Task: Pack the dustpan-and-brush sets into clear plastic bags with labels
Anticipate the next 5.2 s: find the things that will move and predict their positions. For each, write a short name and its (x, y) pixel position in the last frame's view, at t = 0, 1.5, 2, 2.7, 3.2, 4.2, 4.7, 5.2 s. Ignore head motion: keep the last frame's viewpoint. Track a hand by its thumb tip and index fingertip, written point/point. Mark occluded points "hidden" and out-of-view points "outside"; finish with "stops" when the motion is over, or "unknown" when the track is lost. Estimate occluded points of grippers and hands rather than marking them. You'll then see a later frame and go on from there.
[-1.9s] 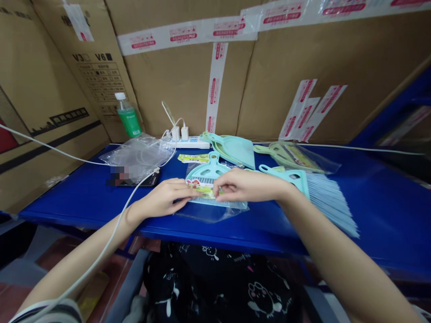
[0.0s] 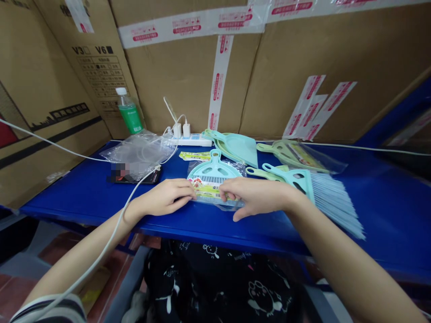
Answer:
left hand: (192, 197)/(197, 203) (197, 197)/(197, 197) (195, 190)/(201, 190) (189, 184)/(195, 191) (191, 190)/(207, 195) (176, 182)/(186, 189) (175, 183)/(183, 191) (187, 170)/(189, 173)
right hand: (235, 221)/(226, 205) (230, 206)/(225, 203) (225, 203)/(230, 204) (237, 199)/(229, 195) (236, 197)/(207, 195) (258, 198)/(236, 203) (255, 195)/(240, 203) (223, 187)/(226, 192)

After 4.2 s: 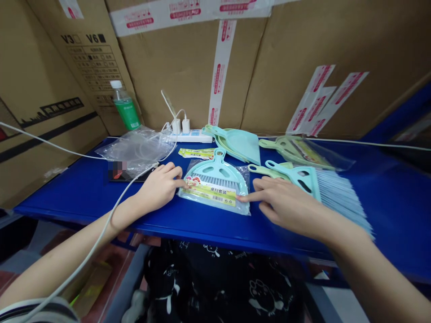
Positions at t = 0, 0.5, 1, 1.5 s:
left hand: (174, 180)/(185, 188) (174, 182)/(182, 190) (186, 169)/(189, 171) (195, 184)/(195, 171)
right hand: (261, 197)/(237, 202) (258, 194)/(242, 202) (225, 185)/(227, 191) (220, 187)/(224, 191)

